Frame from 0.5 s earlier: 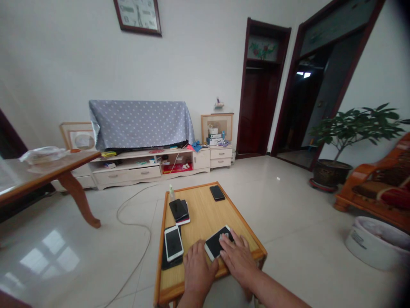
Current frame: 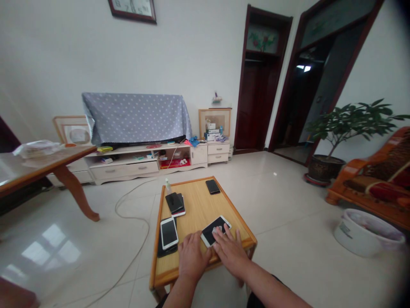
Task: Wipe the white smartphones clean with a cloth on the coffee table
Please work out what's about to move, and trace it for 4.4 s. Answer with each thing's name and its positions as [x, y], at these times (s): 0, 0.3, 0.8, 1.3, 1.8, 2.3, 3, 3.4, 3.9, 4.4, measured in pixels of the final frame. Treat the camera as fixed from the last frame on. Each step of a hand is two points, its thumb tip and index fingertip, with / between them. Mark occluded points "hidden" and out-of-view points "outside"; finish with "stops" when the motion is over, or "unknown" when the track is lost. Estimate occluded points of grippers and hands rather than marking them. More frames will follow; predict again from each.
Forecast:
small grey cloth: [217, 230] [215, 232] [221, 234] [226, 228] [225, 224] [217, 226] [204, 241] [203, 234] [203, 231] [205, 231]
right hand: [215, 245]/[211, 235] [216, 245]/[211, 235] [218, 250]/[212, 240] [224, 240]/[220, 232] [223, 233]/[221, 226] [215, 232]/[211, 228] [207, 250]/[201, 244] [205, 242]/[199, 238] [203, 238]/[198, 233] [206, 238]/[201, 233]

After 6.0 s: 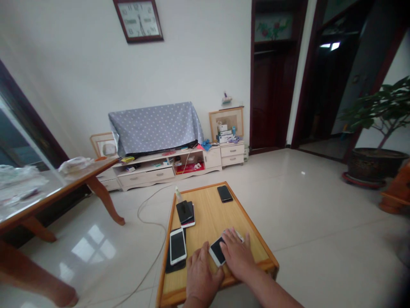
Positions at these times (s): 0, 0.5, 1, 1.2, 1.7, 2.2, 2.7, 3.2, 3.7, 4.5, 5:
small grey cloth: hidden [227, 238] [232, 240] [223, 254] [229, 256] [228, 255] [227, 245] [228, 237] [228, 236] [229, 233] [234, 237]
right hand: [223, 243]/[221, 235] [222, 249]/[220, 241] [229, 251]/[227, 242] [225, 264]/[217, 255] [229, 263]/[221, 257] [227, 263]/[221, 259] [223, 254]/[220, 251] [223, 247]/[221, 242] [216, 247]/[213, 243] [223, 243]/[220, 237] [230, 247]/[226, 241]

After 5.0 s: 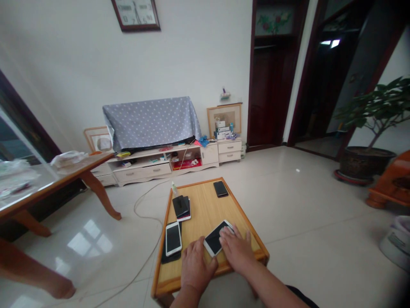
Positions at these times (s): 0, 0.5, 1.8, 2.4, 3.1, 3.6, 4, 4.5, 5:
small grey cloth: [227, 230] [229, 233] [210, 242] [218, 235] [227, 228] [232, 232] [226, 235] [225, 228] [223, 222]
right hand: [223, 239]/[220, 234] [226, 242]/[221, 238] [210, 249]/[202, 242] [213, 237]/[208, 232] [224, 235]/[221, 229] [230, 236]/[227, 232] [224, 242]/[220, 238] [212, 242]/[207, 238] [221, 228]/[218, 224]

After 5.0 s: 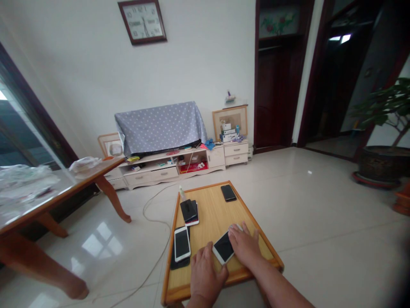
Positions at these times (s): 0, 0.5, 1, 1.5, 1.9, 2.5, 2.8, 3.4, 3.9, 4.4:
white smartphone: [227, 246] [231, 245] [233, 243] [235, 242] [233, 240] [231, 243] [233, 244] [229, 238] [236, 228] [237, 224]
small grey cloth: [233, 228] [239, 245] [244, 234] [245, 230] [246, 232] [241, 225] [242, 226] [232, 245] [237, 243] [242, 242]
left hand: [221, 267]/[212, 244] [224, 265]/[216, 245] [227, 263]/[220, 247] [228, 261]/[223, 247] [222, 254]/[220, 245] [216, 241]/[218, 249] [216, 241]/[220, 253] [214, 238]/[217, 249] [228, 243]/[230, 246] [235, 245]/[225, 228]
right hand: [232, 235]/[228, 230] [239, 256]/[232, 248] [244, 244]/[240, 236] [249, 228]/[245, 229] [248, 225]/[246, 229] [243, 220]/[240, 222] [245, 222]/[242, 224] [235, 244]/[234, 245] [233, 226]/[234, 238] [238, 233]/[236, 234]

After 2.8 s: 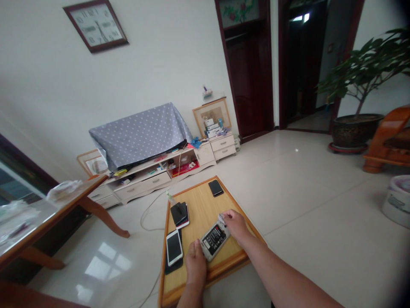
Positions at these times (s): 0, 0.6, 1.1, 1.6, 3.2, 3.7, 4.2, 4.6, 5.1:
white smartphone: [215, 239] [209, 234] [214, 223] [217, 219] [217, 179] stops
small grey cloth: [222, 220] [213, 240] [216, 237] [223, 235] [234, 212] [232, 213] [231, 214] [232, 213] [233, 211]
left hand: [197, 240]/[203, 250] [194, 238]/[201, 247] [208, 239]/[211, 241] [217, 239]/[206, 225] [222, 184]/[218, 186] [221, 185]/[218, 186] [222, 185]/[218, 187] [221, 185]/[218, 187] [227, 184]/[218, 188]
right hand: [224, 215]/[222, 217] [215, 239]/[215, 239] [211, 223]/[214, 233] [218, 227]/[217, 228] [230, 202]/[234, 207] unknown

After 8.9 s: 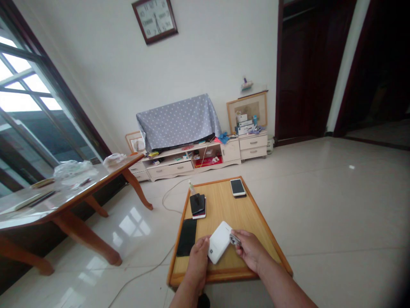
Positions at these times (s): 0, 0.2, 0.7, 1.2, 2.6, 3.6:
small grey cloth: [234, 239] [237, 238] [237, 237] [242, 237] [220, 244] [233, 236]
left hand: [210, 238]/[214, 238] [218, 245]/[212, 235] [223, 253]/[214, 236] [224, 253]/[214, 235] [221, 248]/[223, 243] [216, 257]/[209, 236]
right hand: [231, 231]/[231, 235] [233, 230]/[234, 234] [235, 232]/[235, 235] [240, 230]/[241, 228] [220, 243]/[218, 246] [235, 236]/[233, 234]

